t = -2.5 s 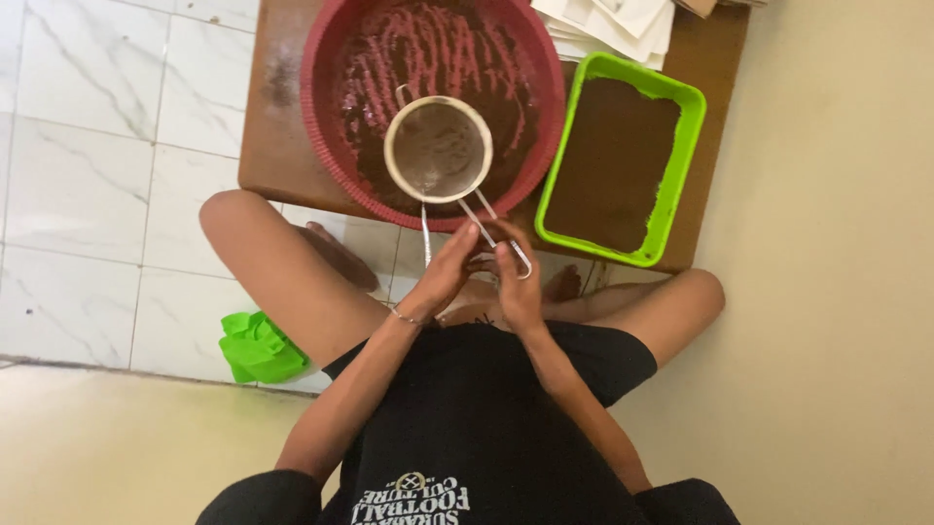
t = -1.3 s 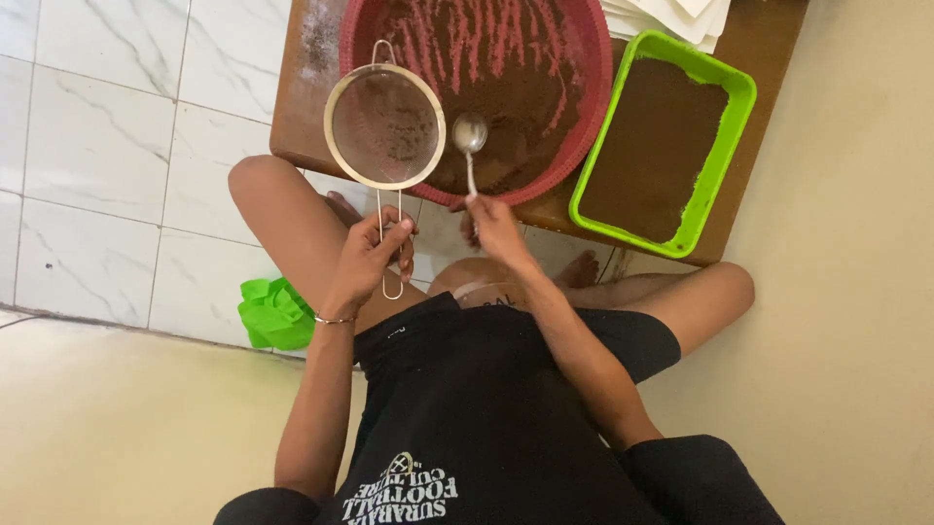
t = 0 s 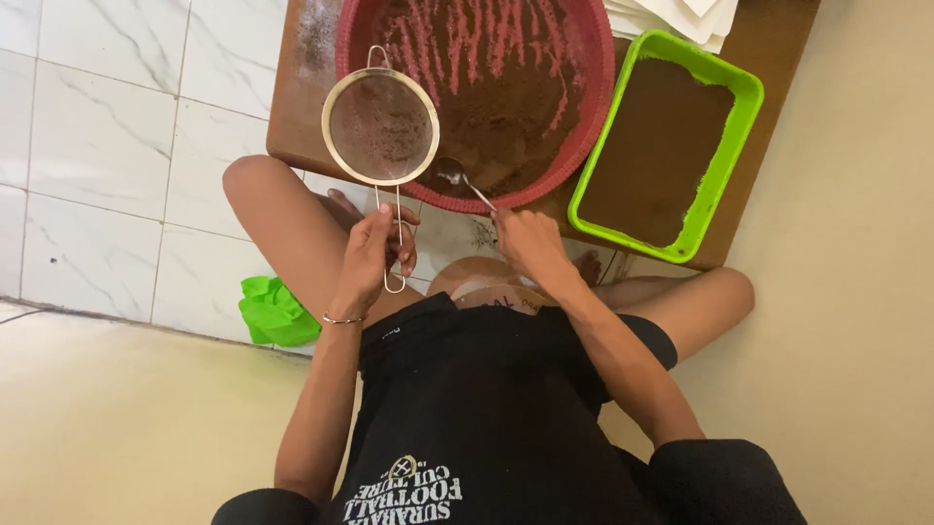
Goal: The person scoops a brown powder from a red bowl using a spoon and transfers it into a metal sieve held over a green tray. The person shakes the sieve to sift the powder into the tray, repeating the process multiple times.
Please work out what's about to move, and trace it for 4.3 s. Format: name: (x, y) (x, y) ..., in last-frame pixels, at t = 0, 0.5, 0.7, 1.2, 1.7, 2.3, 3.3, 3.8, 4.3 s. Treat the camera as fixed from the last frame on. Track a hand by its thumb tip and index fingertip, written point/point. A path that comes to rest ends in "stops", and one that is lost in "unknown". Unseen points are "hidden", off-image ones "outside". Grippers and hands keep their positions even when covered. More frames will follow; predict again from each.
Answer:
metal mesh sieve: (381, 133) (385, 133) (386, 136) (390, 139) (395, 139) (398, 143) (405, 141) (413, 145) (423, 147)
metal spoon: (467, 182) (453, 191) (455, 191) (472, 180) (492, 191) (518, 160) (512, 192) (531, 154) (535, 163)
left hand: (381, 204)/(414, 220) (386, 206)/(419, 220) (388, 207)/(421, 222) (391, 209)/(422, 223) (394, 207)/(425, 223) (397, 211)/(427, 227) (403, 210)/(433, 226) (408, 213)/(436, 229) (407, 213)/(440, 230)
right hand: (499, 218)/(508, 232) (482, 230)/(489, 238) (482, 230)/(491, 240) (497, 212)/(508, 226) (529, 214)/(540, 232) (561, 180)/(566, 212) (548, 221)/(558, 230) (563, 184)/(557, 196) (548, 188)/(547, 217)

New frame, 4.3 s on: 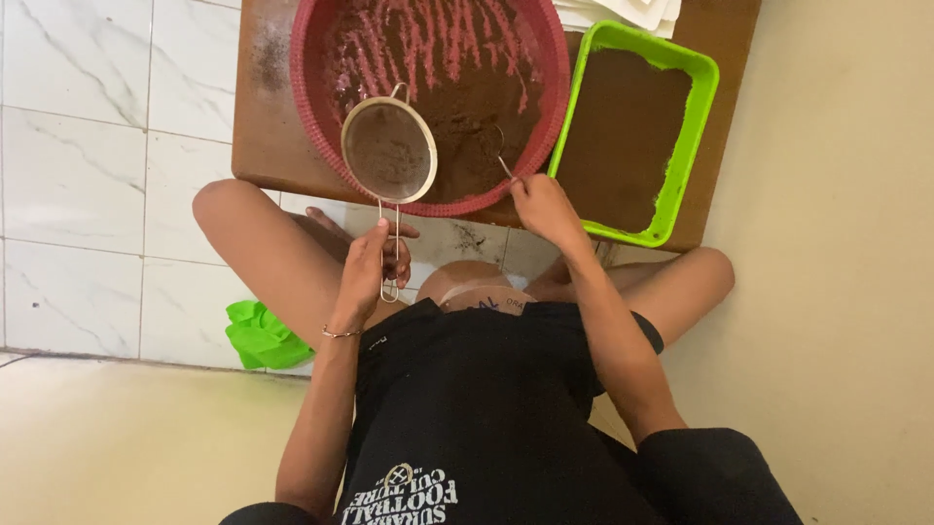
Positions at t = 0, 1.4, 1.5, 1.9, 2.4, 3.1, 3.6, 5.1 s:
metal mesh sieve: (388, 155) (369, 134) (366, 135) (366, 133) (396, 93) (422, 100) (526, 102) (659, 82)
metal spoon: (501, 159) (419, 126) (401, 133) (410, 118) (522, 154) (529, 188) stops
left hand: (379, 221)/(415, 234) (376, 221)/(357, 194) (364, 219)/(353, 192) (314, 219)/(329, 192) (314, 201)/(334, 164) (329, 182)/(351, 155) (414, 143)/(440, 126) (574, 45)/(588, 59)
right hand: (519, 182)/(520, 210) (457, 147)/(442, 131) (429, 161)/(414, 141) (451, 166)/(434, 133) (561, 186)/(543, 167) (564, 246)/(584, 221) (695, 194)/(713, 186) (672, 183)/(694, 188)

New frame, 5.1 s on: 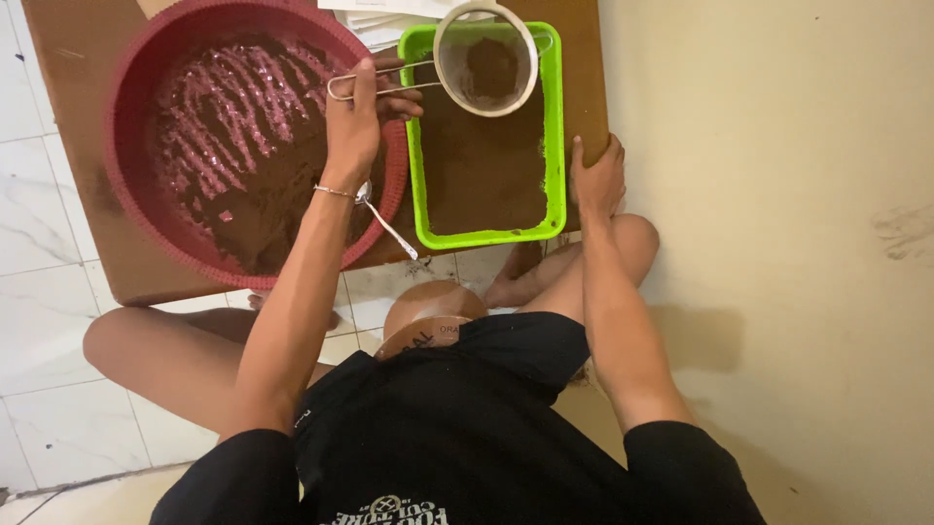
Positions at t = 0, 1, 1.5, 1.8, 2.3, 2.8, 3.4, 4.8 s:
metal mesh sieve: (480, 60) (510, 124) (504, 118) (509, 142) (511, 137) (517, 121) (521, 143) (513, 171)
left hand: (367, 61)/(402, 63) (400, 105)/(433, 113) (390, 115)/(427, 115) (397, 122)/(433, 128) (400, 122)/(434, 127) (404, 114)/(440, 115) (407, 132)/(443, 136) (411, 145)/(446, 154)

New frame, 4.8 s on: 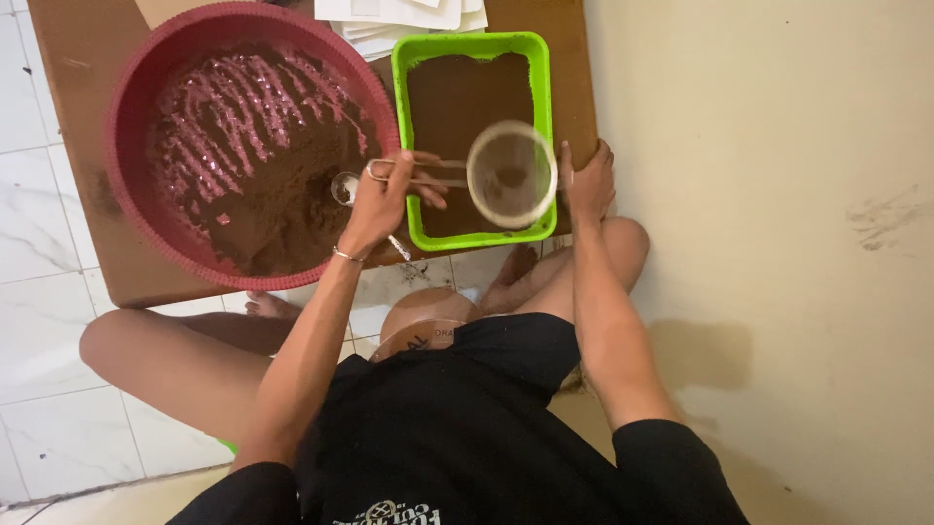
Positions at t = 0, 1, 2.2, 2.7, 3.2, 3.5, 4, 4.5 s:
metal mesh sieve: (506, 175) (461, 156) (459, 154) (449, 136) (458, 148) (456, 145) (453, 133) (444, 128)
left hand: (405, 151)/(440, 159) (347, 137)/(380, 143) (349, 175)/(384, 176) (347, 176)/(379, 163) (352, 176)/(384, 166) (355, 172)/(387, 160) (353, 172)/(384, 157) (344, 174)/(377, 156)
right hand: (565, 140)/(596, 141) (563, 138)/(595, 141) (562, 128)/(595, 132) (563, 126)/(595, 130) (560, 126)/(593, 130) stops

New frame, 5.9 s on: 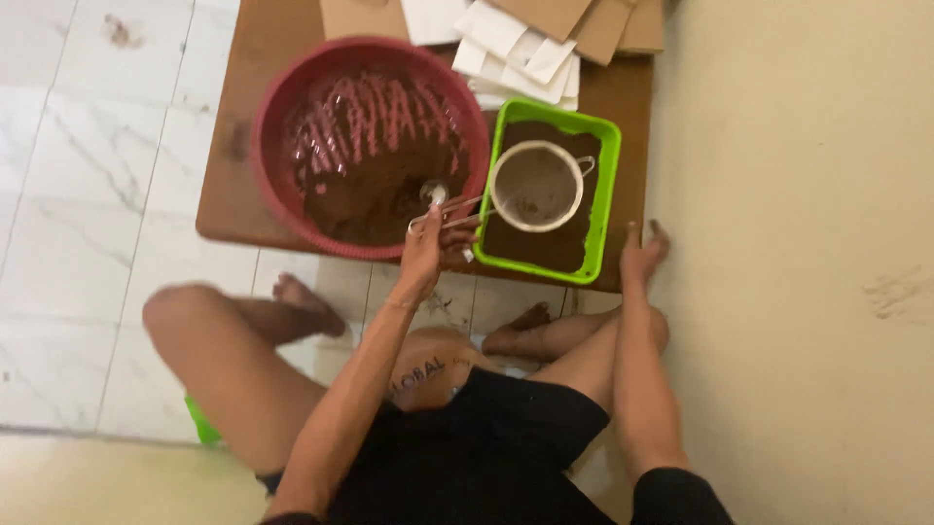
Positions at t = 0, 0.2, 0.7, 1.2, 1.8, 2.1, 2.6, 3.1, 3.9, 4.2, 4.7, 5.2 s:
metal mesh sieve: (533, 188) (524, 182) (543, 179) (532, 169) (410, 144) (313, 153) (303, 156) (310, 149) (281, 128) (314, 142) (354, 148) (351, 152)
metal spoon: (438, 198) (438, 198) (438, 198) (438, 198) (443, 219) (441, 208) (429, 153) (421, 176) (408, 168) (391, 149) (359, 139) (381, 141)
left hand: (434, 202)/(461, 198) (424, 202)/(453, 197) (439, 191)/(471, 201) (433, 192)/(464, 186) (308, 200)/(339, 184) (232, 215)/(207, 189) (235, 233)/(256, 210) (248, 228)/(268, 203) (222, 195)/(197, 165) (260, 214)/(282, 195) (283, 217)/(309, 198) (282, 223)/(306, 203)
right hand: (633, 218)/(656, 219) (612, 286)/(619, 277) (465, 291)/(470, 281) (450, 261)/(454, 254) (461, 243)/(452, 251) (482, 240)/(457, 253) (456, 187)/(455, 191) (442, 206)/(438, 204) (449, 189)/(445, 210) (446, 175)/(428, 197) (395, 188)/(387, 163) (417, 186)/(406, 161)

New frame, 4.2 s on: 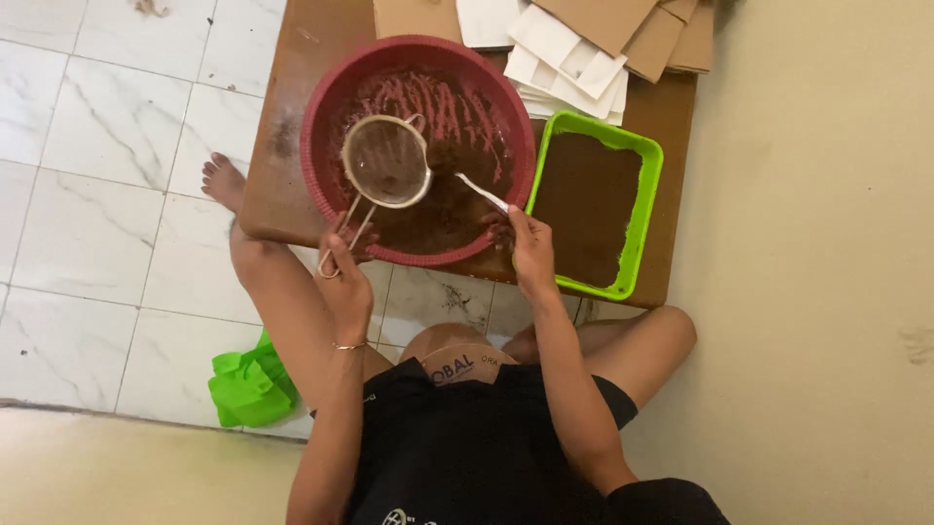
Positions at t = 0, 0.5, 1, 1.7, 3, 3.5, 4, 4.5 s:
metal mesh sieve: (385, 165) (417, 167) (410, 168) (395, 162) (391, 169) (391, 169) (393, 174) (410, 177)
metal spoon: (466, 179) (434, 167) (457, 171) (471, 216) (447, 232) stops
left hand: (331, 237)/(348, 215) (344, 235)/(367, 212) (340, 237)/(360, 216) (321, 247)/(286, 213) (320, 247)/(338, 222) (324, 248)/(341, 223) (327, 251)/(344, 226) (334, 249)/(354, 227)
right hand: (509, 202)/(489, 222) (457, 211)/(451, 186) (480, 211)/(471, 186) (497, 240)/(482, 256) (653, 233)/(656, 246) stops

